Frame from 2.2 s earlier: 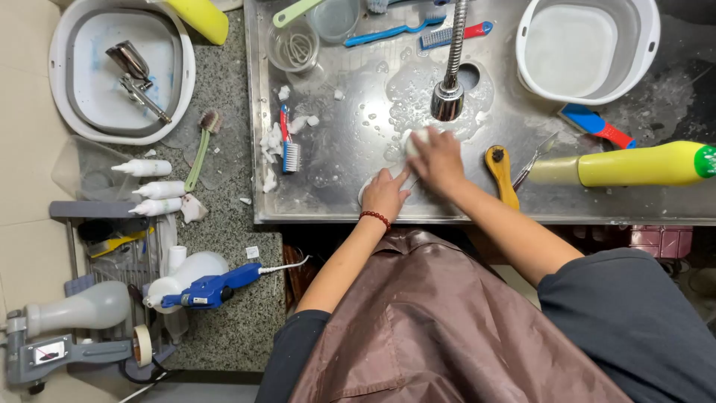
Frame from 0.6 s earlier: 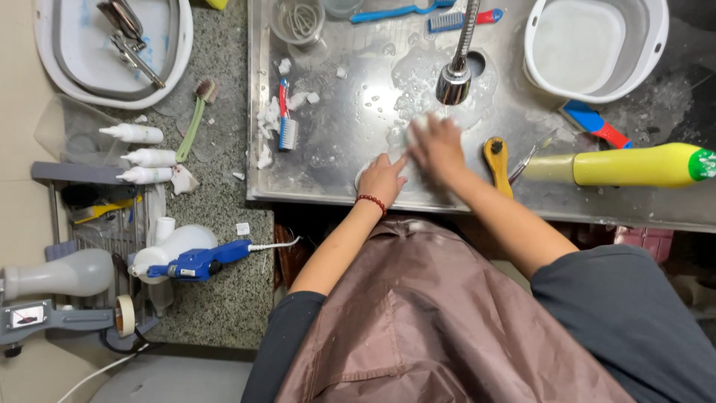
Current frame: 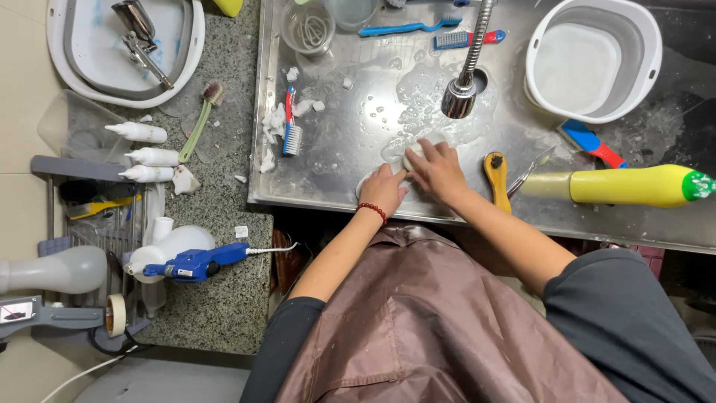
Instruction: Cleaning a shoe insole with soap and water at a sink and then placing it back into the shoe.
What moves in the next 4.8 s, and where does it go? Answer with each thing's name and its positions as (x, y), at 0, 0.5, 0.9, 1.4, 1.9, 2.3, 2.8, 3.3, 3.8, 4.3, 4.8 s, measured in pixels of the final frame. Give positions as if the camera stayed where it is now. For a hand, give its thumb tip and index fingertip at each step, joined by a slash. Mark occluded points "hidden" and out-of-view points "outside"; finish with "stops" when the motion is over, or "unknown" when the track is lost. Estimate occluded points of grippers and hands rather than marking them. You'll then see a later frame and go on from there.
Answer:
grey and yellow shoe insole: (397, 176) (404, 176) (406, 174) (412, 165) (407, 133) (404, 146) (394, 151) (358, 177) (428, 144) (403, 149) (387, 153)
white oval scrub brush: (416, 156) (428, 142) (434, 155) (480, 148) (440, 159) (398, 130) (389, 143) (353, 168) (428, 143) (395, 161) (402, 118)
left hand: (406, 192)/(407, 174) (406, 192)/(411, 168) (406, 193)/(411, 166) (392, 179)/(412, 169) (406, 187)/(407, 178) (414, 204)/(407, 188) (390, 190)/(393, 178) (350, 221)/(352, 204) (399, 188)/(411, 169) (383, 193)/(396, 178) (372, 189)/(385, 171)
right hand: (420, 159)/(418, 137) (426, 151)/(432, 127) (423, 174)/(422, 150) (466, 159)/(479, 132) (430, 165)/(448, 142) (396, 142)/(394, 115) (388, 159)/(383, 131) (348, 186)/(344, 156) (418, 158)/(428, 127) (390, 179)/(390, 150) (392, 133)/(397, 103)

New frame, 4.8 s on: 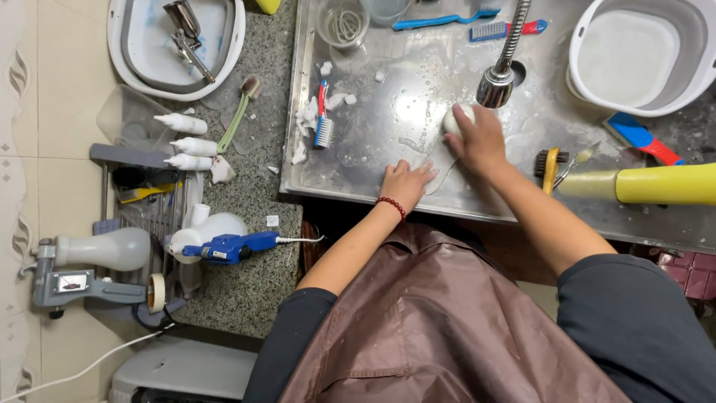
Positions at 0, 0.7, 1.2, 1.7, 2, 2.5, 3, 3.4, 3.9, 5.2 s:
grey and yellow shoe insole: (440, 156) (438, 160) (441, 149) (445, 153) (450, 151) (461, 150) (465, 153) (463, 151) (462, 154) (431, 120)
white oval scrub brush: (459, 121) (447, 135) (444, 150) (476, 120) (448, 149) (516, 103) (497, 121) (487, 136) (504, 112) (450, 120)
left hand: (422, 190)/(436, 173) (416, 183)/(432, 175) (417, 183)/(430, 177) (415, 189)/(428, 179) (422, 192)/(431, 180) (429, 195)/(440, 178) (460, 180)/(471, 132) (458, 180)/(467, 131) (455, 182)/(466, 136) (458, 165)/(435, 135)
right hand: (447, 136)/(455, 105) (439, 145)/(438, 123) (439, 168)/(436, 153) (466, 134)/(467, 115) (439, 158)/(444, 130) (500, 113)/(523, 84) (477, 128)/(509, 103) (473, 141)/(499, 113) (476, 124)/(494, 99) (438, 128)/(454, 98)

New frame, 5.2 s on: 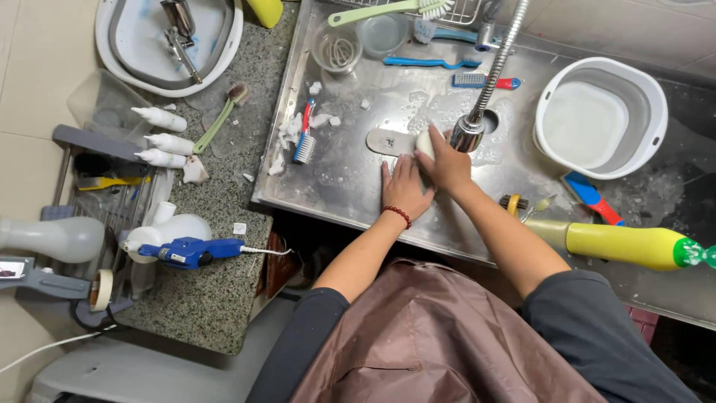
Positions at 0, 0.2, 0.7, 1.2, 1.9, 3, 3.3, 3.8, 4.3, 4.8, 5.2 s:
grey and yellow shoe insole: (409, 144) (416, 145) (417, 156) (417, 155) (419, 159) (423, 155) (423, 164) (418, 164) (419, 161) (440, 169) (415, 190)
white oval scrub brush: (427, 146) (438, 179) (414, 130) (420, 137) (398, 110) (446, 199) (414, 128) (389, 112) (417, 84) (511, 184) (475, 188)
left hand: (433, 189)/(413, 158) (424, 186)/(410, 150) (422, 197)/(412, 156) (422, 197)/(412, 156) (421, 200)/(410, 160) (429, 200)/(413, 158) (429, 204)/(417, 165) (424, 200)/(425, 178) (429, 222)/(428, 182) (421, 169)/(419, 169) (380, 188)/(371, 184)
right hand: (417, 153)/(433, 125) (426, 188)/(444, 162) (405, 142)/(417, 114) (414, 148)/(422, 118) (392, 124)/(395, 94) (439, 207)/(444, 180) (407, 143)/(410, 116) (384, 128)/(379, 106) (408, 96)/(411, 70) (513, 183)/(523, 169) (463, 189)/(488, 169)

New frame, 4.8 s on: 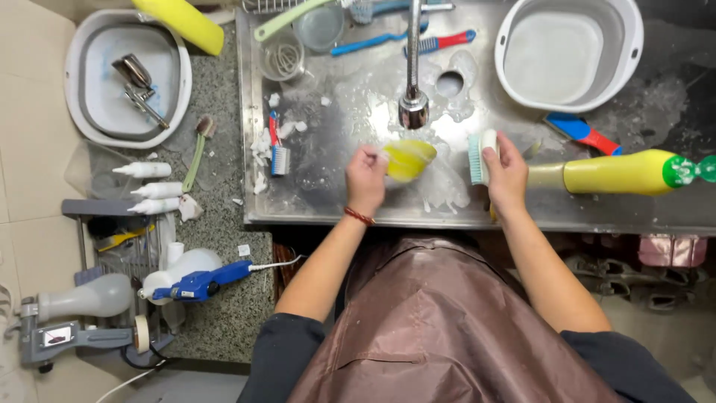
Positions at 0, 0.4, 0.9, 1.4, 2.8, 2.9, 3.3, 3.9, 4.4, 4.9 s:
grey and yellow shoe insole: (407, 159) (394, 183) (413, 170) (412, 164) (396, 159) (393, 169) (385, 170) (384, 167) (389, 153) (401, 156)
white oval scrub brush: (482, 157) (446, 169) (393, 173) (387, 170) (387, 178) (415, 145) (398, 140) (452, 111) (467, 170) (399, 165)
left hand: (389, 164)/(386, 164) (359, 190)/(350, 187) (383, 206)/(385, 197) (386, 208)/(389, 194) (383, 205)/(383, 194) (383, 207)/(383, 197) (382, 203)/(381, 193) (385, 204)/(383, 195) (371, 150)/(376, 134) (387, 198)/(380, 178)
right hand: (482, 155)/(491, 138) (434, 173)/(454, 147) (383, 182)/(392, 154) (393, 175)/(399, 152) (395, 183)/(388, 165) (395, 170)/(391, 152) (401, 138)/(405, 125) (445, 122)/(450, 99) (458, 173)/(473, 153) (401, 167)/(410, 142)

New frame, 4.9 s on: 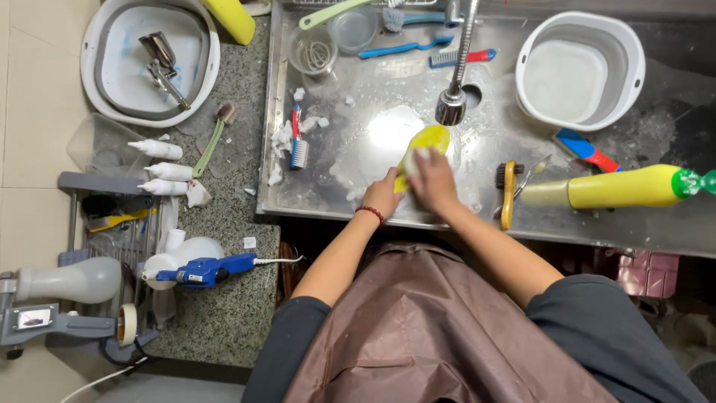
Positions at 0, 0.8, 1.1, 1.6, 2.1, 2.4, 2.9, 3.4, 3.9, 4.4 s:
grey and yellow shoe insole: (421, 154) (406, 162) (406, 162) (406, 163) (406, 160) (404, 162) (409, 152) (391, 171) (395, 176) (399, 169)
white oval scrub brush: (418, 162) (397, 147) (420, 121) (418, 132) (423, 125) (425, 134) (433, 140) (406, 136) (397, 142) (433, 117)
left hand: (403, 194)/(397, 174) (395, 195)/(394, 175) (394, 196)/(392, 177) (395, 194)/(393, 174) (396, 195)/(392, 177) (394, 197)/(390, 180) (411, 181)/(414, 158) (401, 182)/(406, 164) (408, 180)/(406, 165) (408, 179)/(409, 161)
right hand: (420, 165)/(432, 141) (398, 169)/(387, 152) (409, 145)/(404, 126) (414, 146)/(419, 119) (414, 141)/(415, 120) (422, 144)/(424, 124) (423, 141)/(441, 124) (407, 138)/(414, 113) (408, 145)/(403, 126) (433, 122)/(437, 117)

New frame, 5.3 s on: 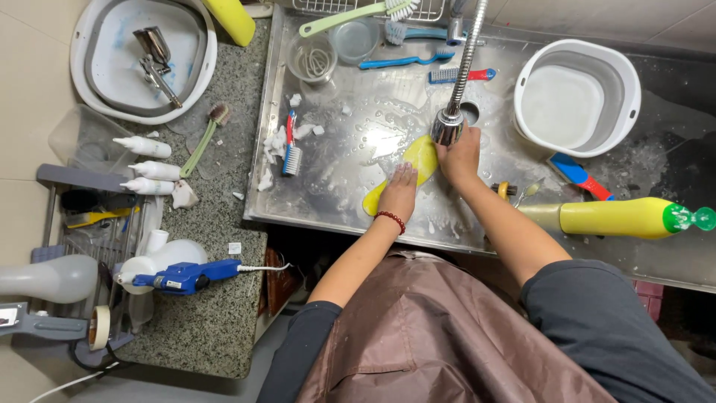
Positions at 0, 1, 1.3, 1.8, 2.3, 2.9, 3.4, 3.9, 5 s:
grey and yellow shoe insole: (403, 175) (413, 166) (401, 172) (402, 165) (413, 158) (399, 159) (402, 166) (403, 166) (407, 151)
white oval scrub brush: (447, 139) (476, 180) (440, 165) (437, 153) (380, 161) (432, 151) (415, 159) (429, 155) (483, 119)
left hand: (409, 186)/(413, 169) (388, 155)/(380, 147) (385, 197)/(392, 187) (382, 198)/(394, 190) (381, 202)/(387, 194) (382, 199)/(393, 187) (391, 191)/(392, 162) (389, 192)/(390, 162) (389, 192)/(384, 162)
right hand: (437, 139)/(452, 120) (464, 185)/(484, 169) (427, 172)/(447, 152) (431, 158)/(436, 140) (375, 178)/(376, 158) (425, 153)/(435, 140) (408, 176)/(413, 155) (428, 166)/(424, 154) (470, 136)/(480, 112)

